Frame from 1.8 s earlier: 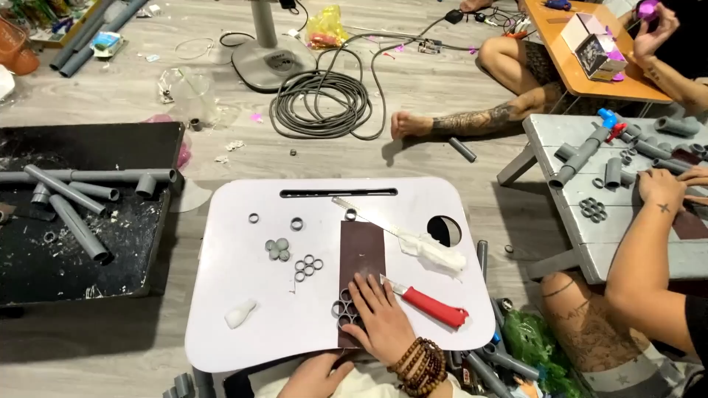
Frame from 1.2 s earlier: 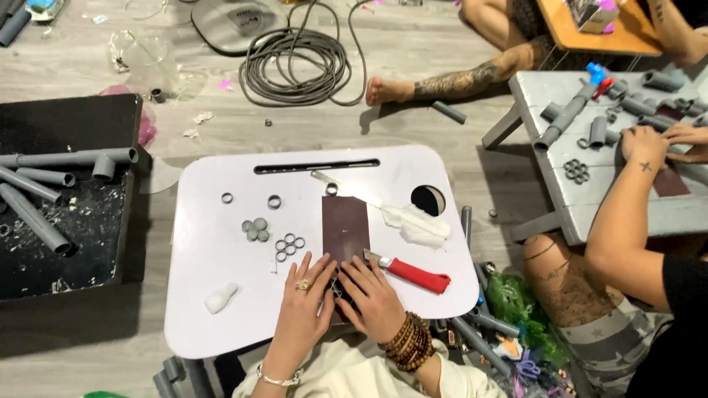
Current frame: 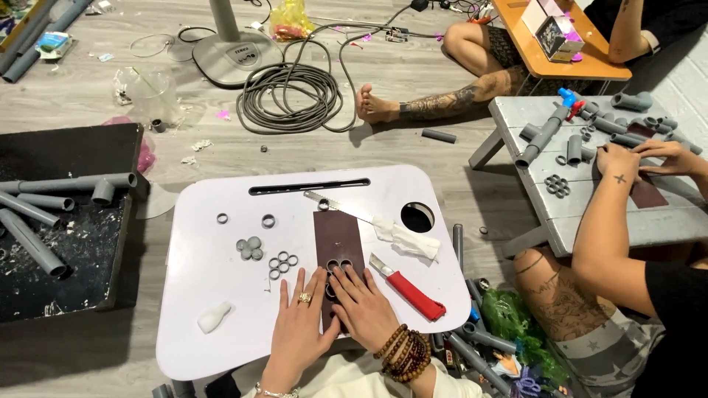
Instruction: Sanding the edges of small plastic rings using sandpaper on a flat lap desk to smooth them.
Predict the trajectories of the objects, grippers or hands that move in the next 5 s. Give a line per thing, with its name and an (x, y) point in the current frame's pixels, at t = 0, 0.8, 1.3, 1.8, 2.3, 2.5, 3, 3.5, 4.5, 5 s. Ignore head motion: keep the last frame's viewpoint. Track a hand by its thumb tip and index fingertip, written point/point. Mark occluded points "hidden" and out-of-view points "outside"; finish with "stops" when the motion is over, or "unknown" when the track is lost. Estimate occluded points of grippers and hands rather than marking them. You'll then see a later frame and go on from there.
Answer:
flower-shaped cluster of seven large gray plastic rings: (340, 279) (347, 282) (347, 282) (347, 282) (345, 280) (346, 278) (348, 269) (345, 272) (348, 265) (348, 265)

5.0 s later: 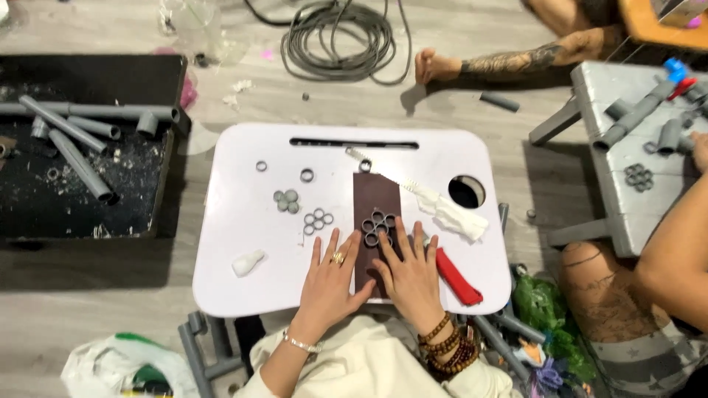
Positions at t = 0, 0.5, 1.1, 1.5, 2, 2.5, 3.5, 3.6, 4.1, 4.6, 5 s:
flower-shaped cluster of seven large gray plastic rings: (379, 229) (378, 228) (383, 242) (392, 243) (391, 250) (388, 259) (379, 257) (388, 266) (385, 260) (391, 262) (387, 239)
right hand: (373, 262)/(379, 232) (372, 261)/(378, 232) (382, 265)/(387, 247) (391, 265)/(401, 251) (388, 280)/(382, 255) (377, 286)/(386, 252) (370, 283)/(379, 251) (373, 282)/(379, 248) (377, 283)/(379, 252) (378, 286)/(385, 253) (372, 265)/(382, 235)

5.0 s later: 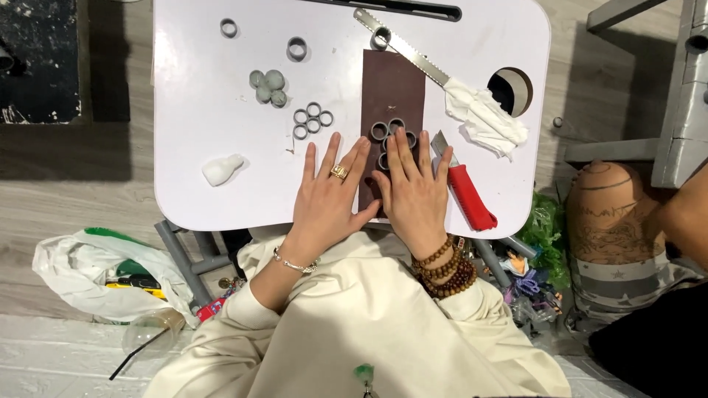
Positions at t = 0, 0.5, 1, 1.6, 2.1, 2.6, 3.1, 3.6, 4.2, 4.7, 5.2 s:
flower-shaped cluster of seven large gray plastic rings: (393, 143) (391, 147) (389, 147) (388, 146) (389, 144) (390, 146) (391, 142) (397, 148) (399, 146) (390, 145) (388, 157)

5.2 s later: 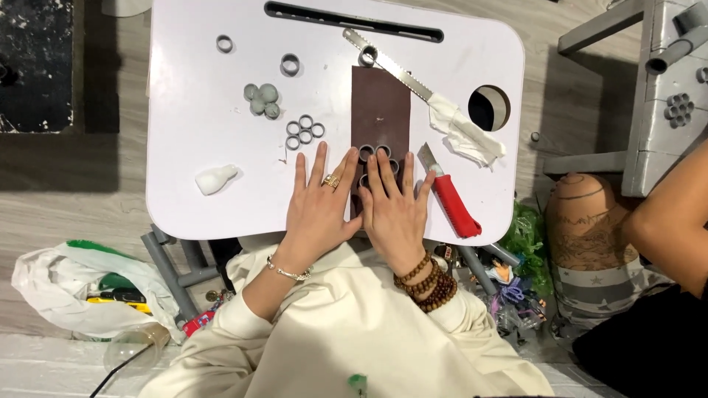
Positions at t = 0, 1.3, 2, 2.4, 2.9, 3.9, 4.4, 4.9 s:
flower-shaped cluster of seven large gray plastic rings: (377, 166) (377, 172) (377, 172) (371, 169) (391, 165) (384, 185) (402, 189) (356, 188)
left hand: (361, 215)/(355, 151) (372, 213)/(356, 153) (374, 212)/(358, 153) (374, 212)/(368, 161) (374, 212)/(361, 157) (374, 221)/(363, 158) (380, 214)/(361, 161) (355, 192)/(350, 162)
right hand: (361, 187)/(369, 154) (405, 188)/(416, 156) (399, 187)/(403, 170) (386, 188)/(393, 169) (406, 188)/(404, 166) (377, 205)/(384, 171) (428, 200)/(406, 184) (402, 199)/(403, 185)

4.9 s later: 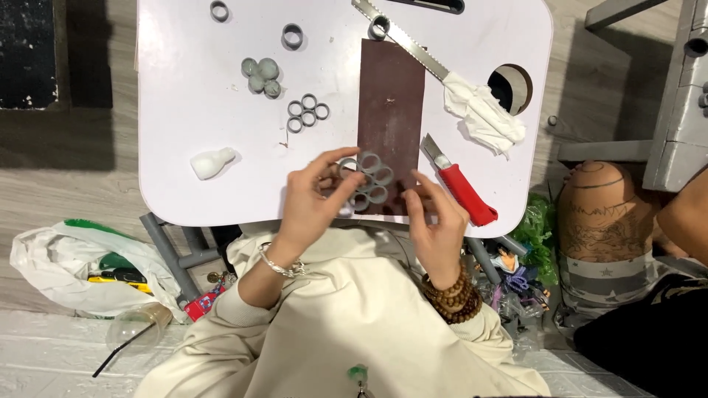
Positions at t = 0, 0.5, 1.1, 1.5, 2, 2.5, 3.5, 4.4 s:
flower-shaped cluster of seven large gray plastic rings: (364, 181) (352, 169) (378, 164) (391, 159) (402, 149) (393, 150) (384, 159) (391, 178)
dark brown sandpaper strip: (389, 127) (390, 136) (397, 138) (408, 138) (401, 142) (393, 144) (393, 148) (393, 139)
left hand: (361, 181)/(357, 150) (348, 174)/(343, 146) (373, 167)/(372, 139) (385, 154)/(393, 121) (396, 150)/(409, 136) (391, 177)/(403, 146) (380, 183)/(398, 145) (380, 218)/(371, 145)
right hand: (410, 189)/(412, 174) (380, 205)/(421, 172) (403, 210)/(432, 171) (430, 207)/(449, 166) (418, 201)/(441, 178) (384, 202)/(413, 170) (403, 206)/(400, 194) (392, 191)/(384, 181)

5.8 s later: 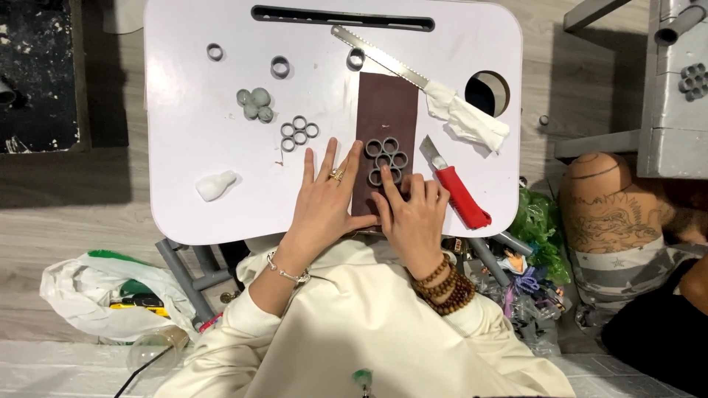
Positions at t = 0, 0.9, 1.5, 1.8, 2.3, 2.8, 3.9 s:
flower-shaped cluster of seven large gray plastic rings: (385, 161) (384, 125) (386, 155) (379, 117) (377, 103) (376, 103) (371, 83)
left hand: (374, 226)/(358, 144) (378, 226)/(358, 146) (374, 225)/(360, 143) (379, 226)/(360, 145) (383, 223)/(369, 155) stops
right hand: (374, 192)/(381, 170) (369, 156)/(379, 131) (375, 185)/(380, 160) (371, 148)/(376, 122) (367, 134)/(372, 111) (361, 138)/(370, 110) (361, 117)/(369, 89)

